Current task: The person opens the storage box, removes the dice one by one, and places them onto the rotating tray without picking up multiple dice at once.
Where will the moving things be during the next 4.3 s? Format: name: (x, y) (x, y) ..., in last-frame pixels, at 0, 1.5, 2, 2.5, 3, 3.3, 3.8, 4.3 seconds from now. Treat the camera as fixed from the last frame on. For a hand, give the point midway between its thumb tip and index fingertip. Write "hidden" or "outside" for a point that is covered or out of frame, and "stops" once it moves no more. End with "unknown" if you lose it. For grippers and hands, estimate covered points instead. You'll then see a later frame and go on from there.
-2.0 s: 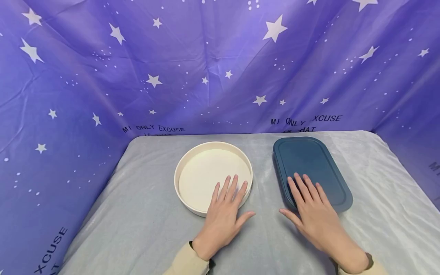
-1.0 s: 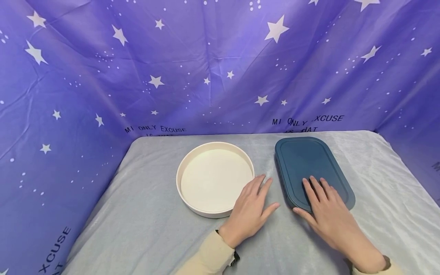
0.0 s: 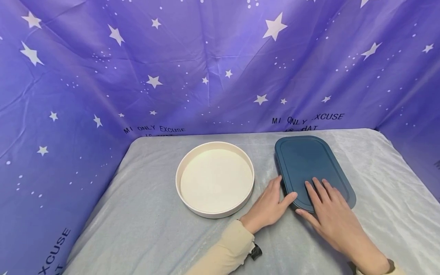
dark teal box lid: (314, 172) (314, 171) (316, 168) (318, 164) (320, 162) (323, 158) (335, 157) (349, 158)
right hand: (305, 198) (307, 196) (309, 193) (317, 188) (327, 183) (338, 180) (357, 179) (375, 184)

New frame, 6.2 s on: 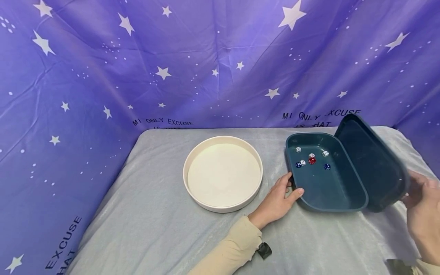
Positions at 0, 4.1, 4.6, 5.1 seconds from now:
dark teal box lid: (371, 163) hidden (384, 182) (384, 182)
left hand: (301, 181) (301, 182) (297, 178) (294, 173)

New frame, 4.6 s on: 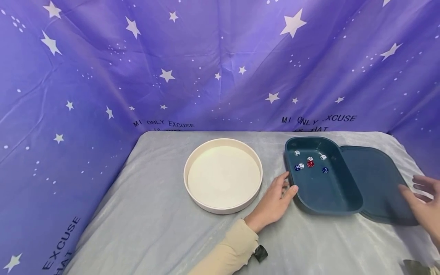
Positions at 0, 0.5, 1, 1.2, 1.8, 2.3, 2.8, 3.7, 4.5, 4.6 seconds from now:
left hand: (297, 180) (294, 174) (278, 170) (268, 168) (232, 164) (209, 165) (192, 167) (188, 172) stops
right hand: (415, 182) (397, 172) (371, 159) (361, 156) (338, 148) (320, 148) (310, 150) (305, 162) (305, 167) (304, 167)

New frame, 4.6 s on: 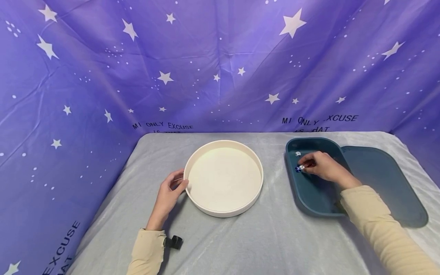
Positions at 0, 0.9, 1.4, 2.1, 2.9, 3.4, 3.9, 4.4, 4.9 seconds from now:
white die: (302, 167) (304, 161) (298, 155) (277, 155) (263, 157) (257, 157) (249, 163) (244, 168) (242, 173)
right hand: (306, 169) (307, 162) (302, 155) (280, 156) (266, 158) (259, 159) (252, 164) (247, 169) (245, 169)

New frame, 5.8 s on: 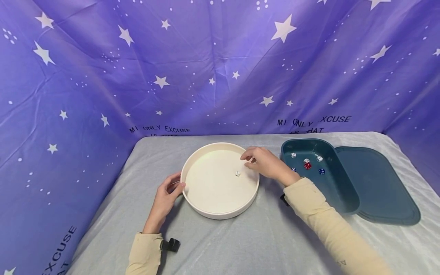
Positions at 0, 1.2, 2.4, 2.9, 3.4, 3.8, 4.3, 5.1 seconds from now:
blue die: (294, 170) (294, 170) (294, 170) (293, 169) (292, 169) (293, 164) (289, 159) (274, 155)
right hand: (246, 163) (276, 155) (296, 163) (295, 168) (296, 171) (296, 166) (292, 160) (278, 155)

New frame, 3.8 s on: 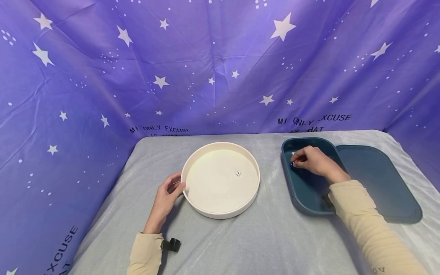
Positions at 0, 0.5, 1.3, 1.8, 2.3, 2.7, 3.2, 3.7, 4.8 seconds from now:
blue die: (293, 163) (289, 159) (275, 155) (260, 157) (248, 163) (242, 167) (238, 167) stops
right hand: (296, 165) (292, 159) (279, 154) (263, 156) (251, 164) (245, 167) (241, 167) (243, 165) (264, 156)

